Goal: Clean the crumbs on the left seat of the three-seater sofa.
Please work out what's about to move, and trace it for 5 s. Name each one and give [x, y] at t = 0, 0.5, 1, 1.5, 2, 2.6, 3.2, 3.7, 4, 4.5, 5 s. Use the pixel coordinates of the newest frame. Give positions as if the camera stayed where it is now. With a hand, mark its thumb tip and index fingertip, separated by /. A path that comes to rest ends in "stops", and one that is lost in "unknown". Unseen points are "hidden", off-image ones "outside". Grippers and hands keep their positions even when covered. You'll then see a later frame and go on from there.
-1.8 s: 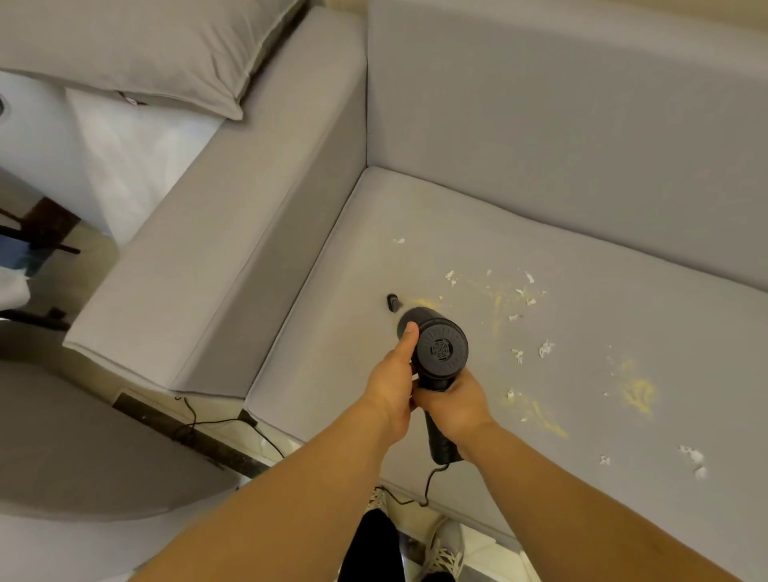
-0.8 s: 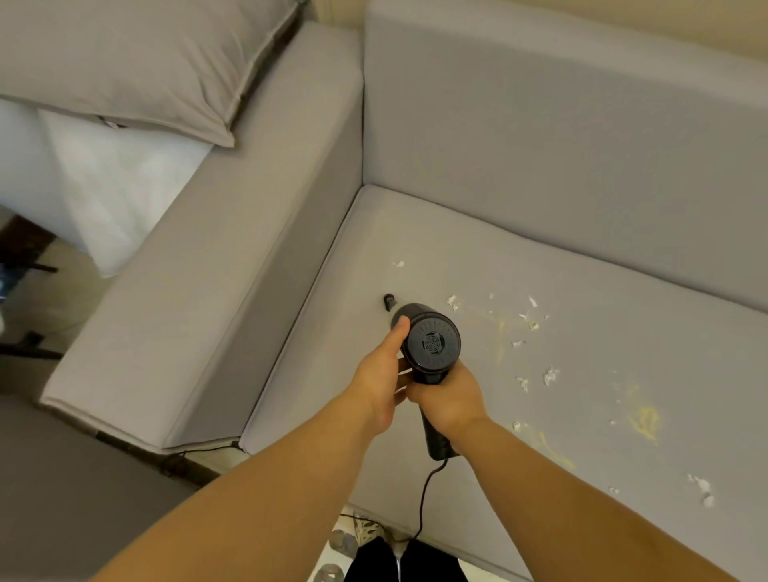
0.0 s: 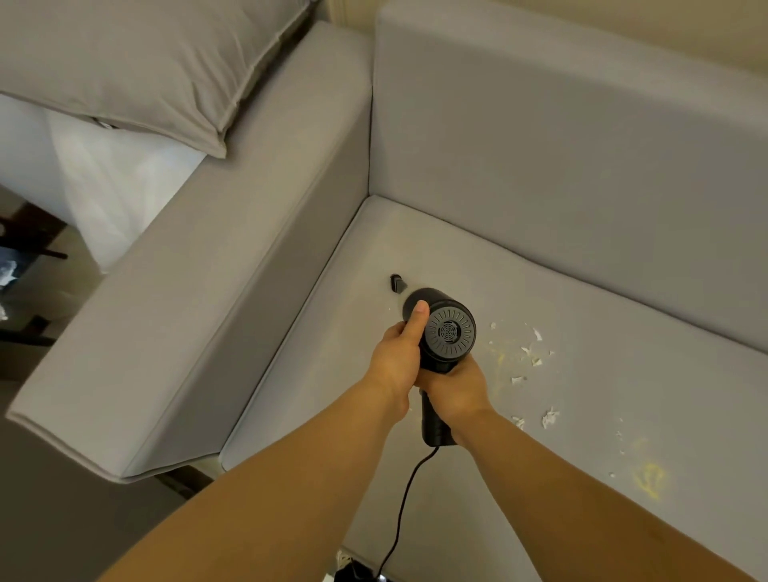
black corded handheld vacuum: [444, 336] [453, 358] [479, 394] [530, 417] [492, 433] [500, 458] [461, 475] [463, 488] [470, 475] [486, 472] [472, 483]
left hand: [425, 303]/[429, 321] [431, 327]/[432, 346] [457, 367]/[468, 380] [513, 383]/[513, 396] [470, 401]/[472, 412] [480, 426]/[484, 437] [438, 443]/[442, 450] [438, 457]/[447, 464] [450, 443]/[456, 449] [464, 439]/[470, 449] [450, 450]/[454, 459]
right hand: [409, 378]/[423, 346] [420, 405]/[430, 372] [444, 438]/[455, 403] [486, 460]/[502, 424] [451, 480]/[465, 441] [458, 505]/[473, 468] [419, 525]/[433, 485] [415, 530]/[437, 490] [425, 517]/[444, 477] [441, 514]/[461, 478] [430, 532]/[442, 492]

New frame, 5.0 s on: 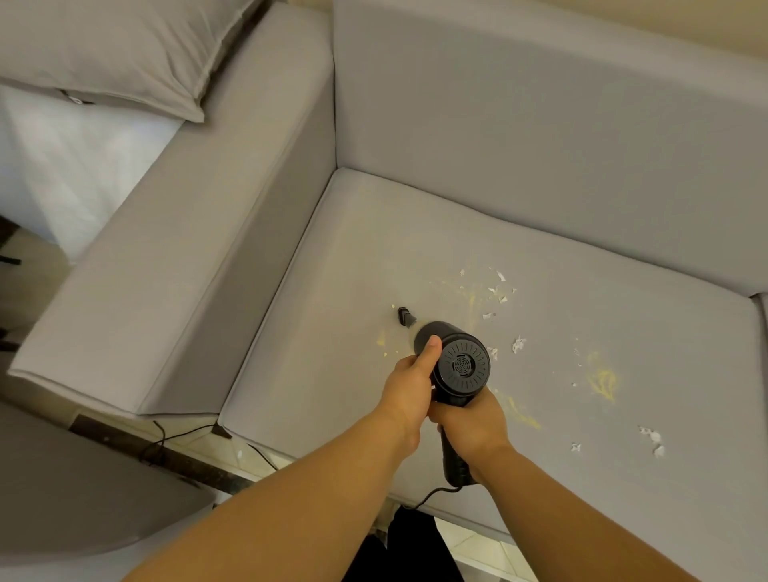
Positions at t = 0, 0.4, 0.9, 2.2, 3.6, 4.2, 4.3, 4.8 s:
black corded handheld vacuum: [457, 368] [444, 359] [434, 389] [486, 464] [471, 450] [454, 429] [444, 425] [461, 407]
left hand: [437, 338]/[441, 356] [421, 330]/[429, 348] [409, 361]/[417, 379] [468, 443]/[463, 443] [452, 429]/[456, 433] [432, 403]/[435, 410] [421, 399]/[425, 406] [441, 378]/[446, 389]
right hand: [427, 415]/[434, 384] [417, 406]/[423, 375] [408, 443]/[412, 412] [451, 509]/[463, 478] [441, 501]/[448, 463] [423, 478]/[433, 443] [414, 473]/[423, 437] [427, 445]/[440, 418]

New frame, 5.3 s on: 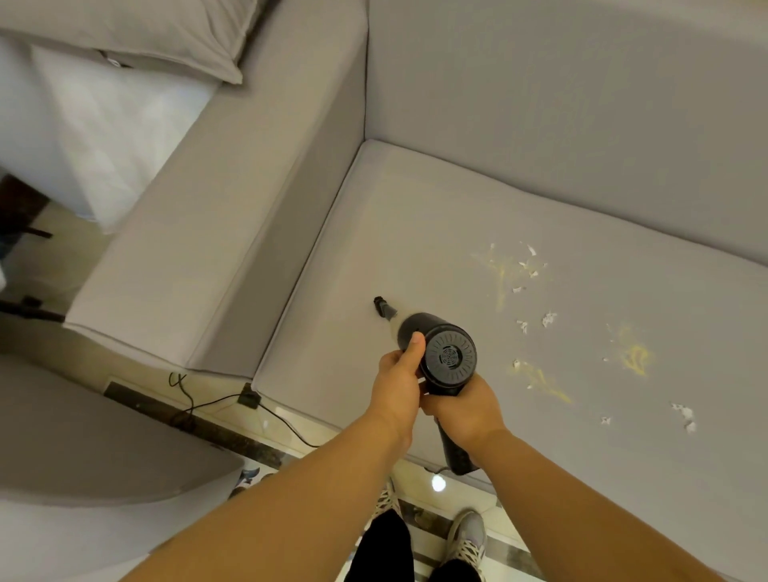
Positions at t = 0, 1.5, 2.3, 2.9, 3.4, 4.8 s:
black corded handheld vacuum: [443, 358] [508, 330] [561, 284] [591, 271] [610, 267] [668, 249]
left hand: [419, 333]/[420, 348] [490, 298]/[502, 318] [548, 255]/[562, 271] [577, 240]/[588, 257] [600, 234]/[594, 257] [660, 219]/[648, 244]
right hand: [422, 408]/[427, 377] [471, 367]/[486, 343] [527, 320]/[539, 297] [555, 308]/[562, 289] [578, 310]/[582, 289] [633, 290]/[641, 269]

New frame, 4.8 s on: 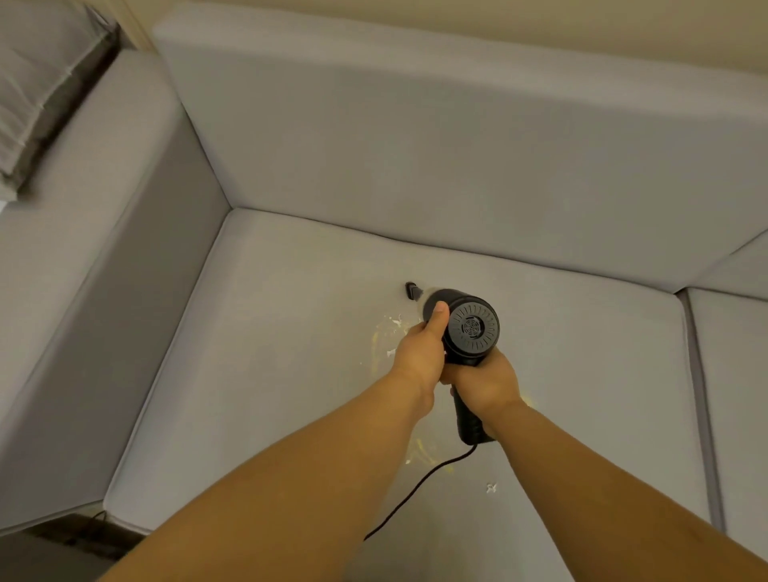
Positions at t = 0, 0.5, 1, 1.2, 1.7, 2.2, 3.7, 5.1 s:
black corded handheld vacuum: [466, 331] [498, 381] [456, 396] [437, 384] [457, 392] [422, 390] [407, 468] [438, 413]
left hand: [444, 304]/[453, 323] [477, 350]/[482, 367] [436, 367]/[440, 378] [416, 356]/[424, 368] [436, 362]/[444, 375] [394, 363]/[410, 376] [376, 447]/[394, 451] [411, 390]/[424, 399]
right hand: [437, 380]/[445, 353] [470, 431]/[474, 406] [423, 446]/[431, 414] [406, 435]/[415, 401] [424, 440]/[433, 409] [399, 442]/[402, 413] [381, 521]/[389, 482] [418, 468]/[418, 432]

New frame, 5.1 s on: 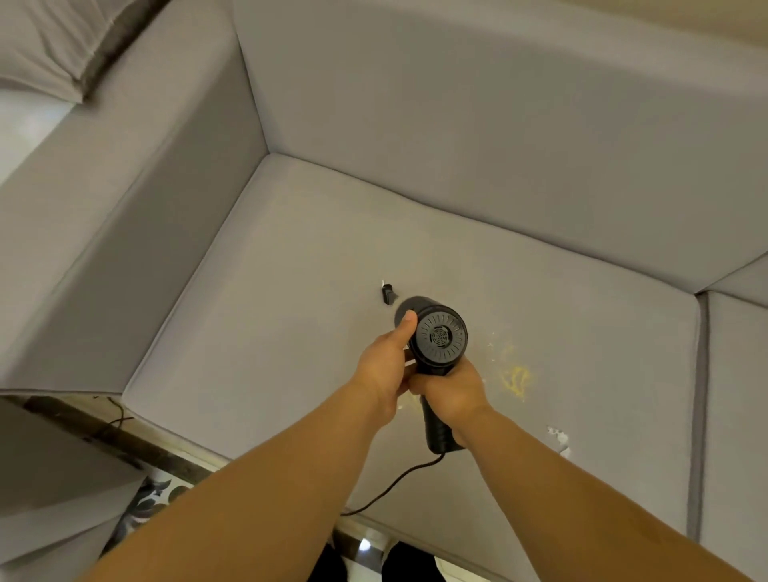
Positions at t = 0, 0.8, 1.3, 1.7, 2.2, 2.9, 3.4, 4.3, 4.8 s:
black corded handheld vacuum: [436, 341] [426, 399] [439, 460] [456, 451] [444, 423] [512, 430] [480, 411] [455, 491] [410, 529]
left hand: [414, 311]/[424, 326] [398, 376]/[418, 388] [411, 439]/[427, 445] [431, 426]/[444, 433] [418, 400]/[432, 412] [491, 400]/[502, 411] [458, 384]/[463, 395] [427, 463]/[439, 470] [377, 511]/[396, 511]
right hand: [409, 390]/[414, 359] [412, 455]/[410, 422] [418, 517]/[421, 476] [424, 497]/[433, 462] [416, 469]/[424, 432] [474, 469]/[484, 441] [444, 458]/[452, 425] [421, 548]/[426, 512] [381, 581]/[392, 541]

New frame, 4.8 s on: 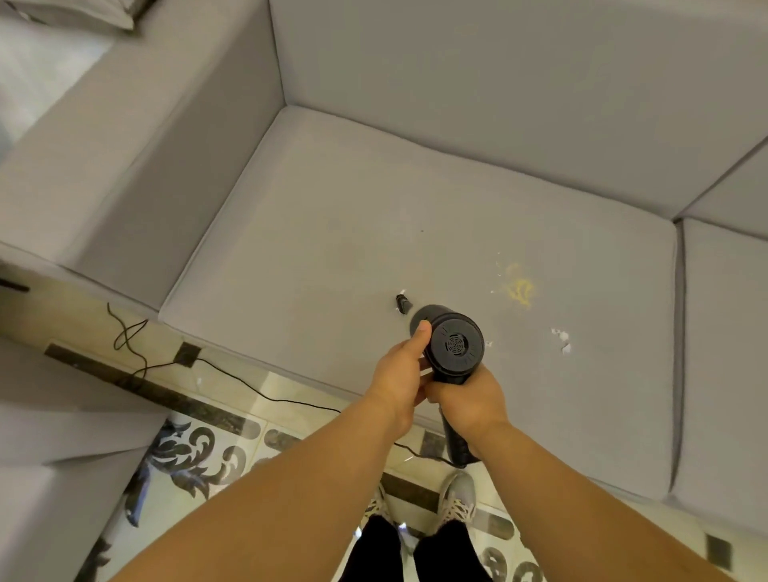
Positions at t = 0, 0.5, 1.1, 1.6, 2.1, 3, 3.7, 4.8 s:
black corded handheld vacuum: [451, 348] [448, 371] [478, 387] [533, 385] [519, 367] [493, 344] [536, 409] [668, 435]
left hand: [426, 322]/[438, 336] [424, 348]/[435, 357] [455, 367]/[469, 378] [510, 363]/[521, 374] [496, 342]/[505, 355] [472, 319]/[479, 332] [512, 384]/[524, 395] [655, 416]/[656, 422]
right hand: [427, 396]/[433, 370] [425, 416]/[431, 381] [454, 431]/[460, 397] [502, 426]/[512, 400] [490, 405]/[502, 380] [465, 387]/[471, 366] [511, 457]/[512, 424] [633, 479]/[632, 448]

